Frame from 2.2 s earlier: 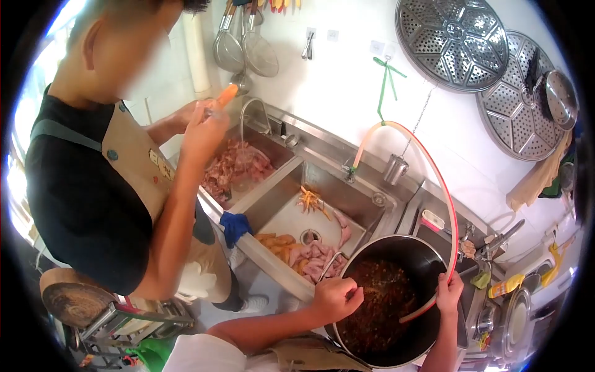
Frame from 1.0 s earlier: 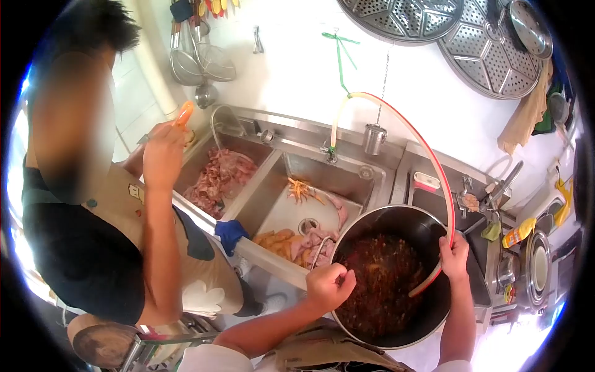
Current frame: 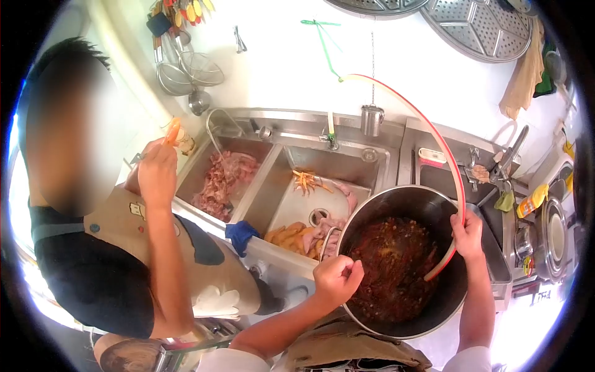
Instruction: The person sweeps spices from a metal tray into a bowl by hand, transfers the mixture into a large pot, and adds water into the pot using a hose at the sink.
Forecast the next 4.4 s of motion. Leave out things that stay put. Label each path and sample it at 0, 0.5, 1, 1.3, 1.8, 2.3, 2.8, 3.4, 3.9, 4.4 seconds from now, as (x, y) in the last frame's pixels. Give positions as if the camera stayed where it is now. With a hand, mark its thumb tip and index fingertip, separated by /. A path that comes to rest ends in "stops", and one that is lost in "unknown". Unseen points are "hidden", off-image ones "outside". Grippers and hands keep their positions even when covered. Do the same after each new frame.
translucent hose with red stripe: (428, 123) (432, 126) (446, 146) (443, 149) (442, 157) (445, 154) (431, 134) (417, 117) (431, 131) (447, 152)
left hand: (359, 261)/(350, 271) (358, 261)/(350, 270) (357, 261)/(350, 270) (356, 261)/(350, 270) (357, 260)/(351, 268) (356, 259)/(349, 267) (355, 258)/(356, 254) (349, 260)/(352, 263) (356, 258)/(351, 268) (352, 260)/(350, 267)

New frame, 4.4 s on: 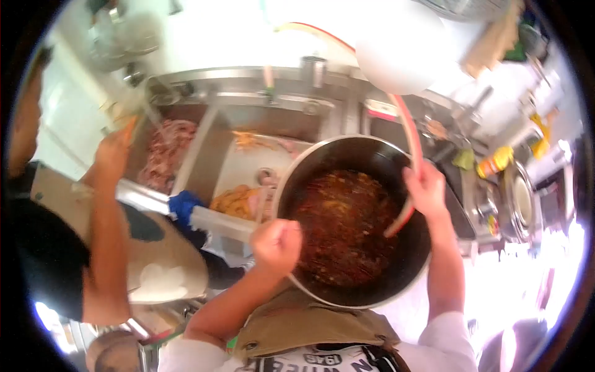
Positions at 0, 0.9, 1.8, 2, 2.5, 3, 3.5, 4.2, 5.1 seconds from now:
translucent hose with red stripe: (398, 99) (407, 101) (420, 110) (417, 109) (416, 101) (409, 109) (400, 98) (369, 68) (353, 59)
left hand: (290, 225)/(290, 233) (291, 223)/(289, 231) (285, 222)/(283, 220) (299, 225)/(295, 230) (299, 223)/(293, 229) (284, 222)/(283, 224) (292, 224)/(292, 231) (295, 224)/(289, 234) (293, 227)/(287, 236)

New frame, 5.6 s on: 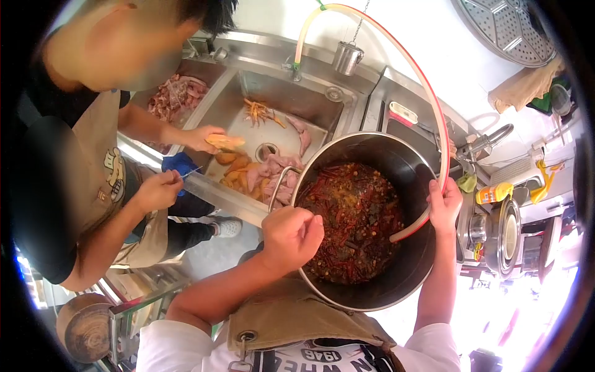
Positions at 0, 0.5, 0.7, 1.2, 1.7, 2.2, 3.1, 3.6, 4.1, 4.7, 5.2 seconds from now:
translucent hose with red stripe: (409, 61) (409, 60) (410, 60) (407, 57) (407, 57) (401, 53) (402, 55) (409, 60) (418, 68) (417, 68) (430, 89)

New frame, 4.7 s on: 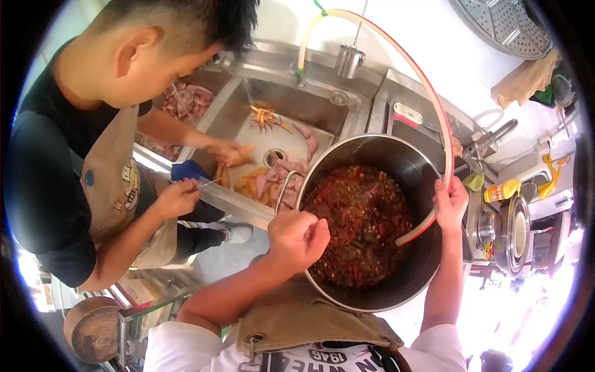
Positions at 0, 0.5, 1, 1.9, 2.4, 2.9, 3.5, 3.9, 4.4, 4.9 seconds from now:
translucent hose with red stripe: (415, 67) (429, 87) (444, 111) (436, 98) (430, 68) (403, 83) (434, 120) (438, 146) (414, 138) (432, 131)
left hand: (322, 222)/(313, 232) (323, 221)/(312, 231) (322, 218)/(315, 227) (321, 222)/(316, 226) (329, 220)/(335, 214) (328, 223)/(334, 218) (327, 220)/(331, 214) (327, 219)/(332, 214) (326, 222)/(332, 217) (326, 224)/(333, 221)
right hand: (439, 181)/(437, 185) (436, 181)/(436, 184) (438, 181)/(439, 185) (432, 182)/(439, 182) (420, 146)/(432, 152) (367, 187)/(375, 184) (424, 192)/(431, 195) (436, 214)/(439, 208) (385, 225)/(386, 228) (413, 152)/(409, 152)

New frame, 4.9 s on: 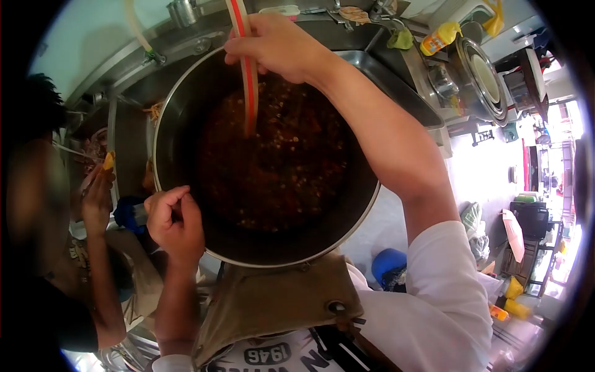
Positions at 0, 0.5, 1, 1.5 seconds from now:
translucent hose with red stripe: (235, 7) outside outside outside
right hand: (224, 48)/(228, 51) (212, 65)/(217, 67) (249, 31)/(267, 34) (255, 45)/(260, 47)

